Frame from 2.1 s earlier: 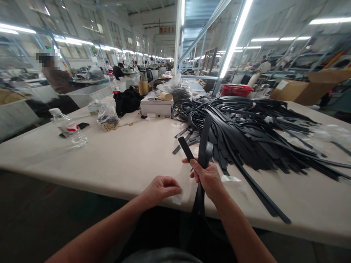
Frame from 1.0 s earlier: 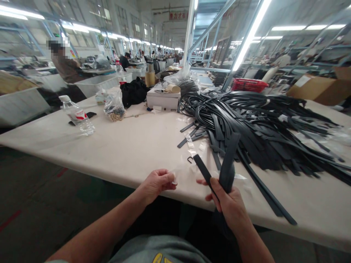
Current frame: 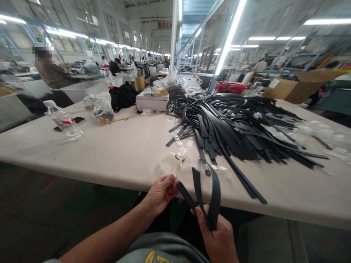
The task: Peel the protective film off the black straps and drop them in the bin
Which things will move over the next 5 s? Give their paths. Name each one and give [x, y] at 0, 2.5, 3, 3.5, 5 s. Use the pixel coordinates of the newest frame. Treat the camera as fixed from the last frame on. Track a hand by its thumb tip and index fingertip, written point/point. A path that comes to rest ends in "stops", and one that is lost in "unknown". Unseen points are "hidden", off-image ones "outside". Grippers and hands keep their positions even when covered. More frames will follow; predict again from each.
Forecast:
bunch of black straps: [212, 208] hidden hidden [200, 191] [307, 246]
single black strap: [189, 200] [171, 178] [175, 182] [174, 178] [179, 196]
clear plastic film sleeve: [168, 165] [163, 162] [168, 167] [166, 162] [171, 205]
left hand: [175, 174]/[173, 180] [178, 187]/[183, 188] [184, 192]/[187, 196] [183, 189]/[188, 196] [198, 179]/[205, 181]

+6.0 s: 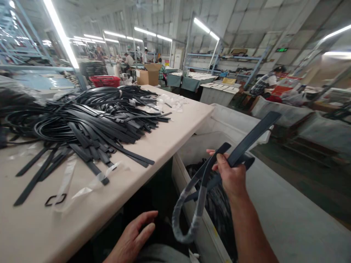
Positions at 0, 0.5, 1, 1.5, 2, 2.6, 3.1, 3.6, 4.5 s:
bunch of black straps: [239, 153] [244, 187] [247, 209] [163, 192] [126, 221] [146, 184] [40, 229] [19, 221] [30, 212]
single black strap: [196, 216] [205, 206] [210, 201] hidden hidden hidden hidden hidden hidden
clear plastic film sleeve: [188, 235] [201, 211] [207, 199] hidden hidden hidden hidden hidden hidden
clear plastic film sleeve: [88, 189] [88, 189] [88, 189] [88, 189] [88, 189] [88, 189] [88, 189] [88, 189] [32, 252]
left hand: [154, 224]/[159, 214] [143, 228]/[146, 217] [143, 228]/[145, 218] [134, 219]/[144, 204] [114, 218]/[126, 215] [63, 210]/[74, 206] [6, 213]/[25, 203] [8, 262]/[22, 248] [34, 252]/[49, 255]

